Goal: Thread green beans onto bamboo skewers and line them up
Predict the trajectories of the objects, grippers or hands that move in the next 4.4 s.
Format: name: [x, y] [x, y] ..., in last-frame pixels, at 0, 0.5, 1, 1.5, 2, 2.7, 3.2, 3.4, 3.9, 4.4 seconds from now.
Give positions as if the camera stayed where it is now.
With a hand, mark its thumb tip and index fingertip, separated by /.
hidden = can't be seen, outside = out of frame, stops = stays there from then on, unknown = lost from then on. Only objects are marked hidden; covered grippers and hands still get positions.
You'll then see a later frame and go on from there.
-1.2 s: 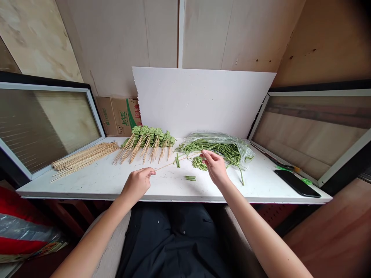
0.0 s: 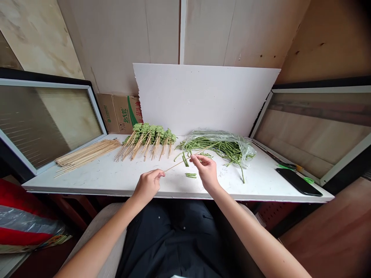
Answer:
bamboo skewer with green bean pieces: [181, 162] [180, 162] [178, 158] [177, 160] [177, 160] [177, 159] [177, 160] [176, 159] [174, 158] [171, 158]
short green bean piece: [191, 156] [186, 161] [182, 157] [181, 158] [182, 158] [182, 158] [181, 158] [180, 158] [178, 157] [175, 156]
short green bean piece: [191, 174] [191, 174] [192, 173] [193, 170] [203, 152] [204, 150] [205, 151] [204, 151] [201, 152] [200, 152]
left hand: [157, 176]/[165, 177] [156, 175]/[163, 176] [154, 171]/[159, 174] [154, 170]/[159, 172] [153, 170]/[158, 171] [151, 171]/[158, 170] [150, 170]/[156, 171] [148, 170]/[155, 170] [143, 169]/[152, 168] [139, 167]/[147, 166]
right hand: [190, 156]/[189, 159] [187, 161]/[186, 163] [192, 173]/[191, 175] [193, 168]/[190, 167] [205, 153]/[202, 150] [206, 151]/[203, 150] [206, 151]/[205, 150] [206, 151]/[204, 150] [203, 151]/[201, 150] [199, 152]/[200, 153]

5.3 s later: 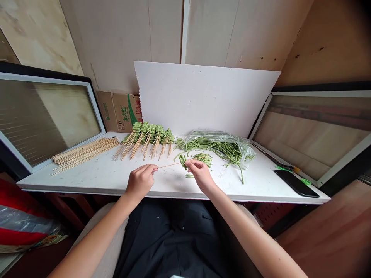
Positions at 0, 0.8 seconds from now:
bamboo skewer with green bean pieces: [179, 163] [172, 158]
short green bean piece: [183, 161] [175, 157]
short green bean piece: [186, 162] [177, 156]
right hand: [185, 162]/[186, 167] [189, 176]/[188, 176]

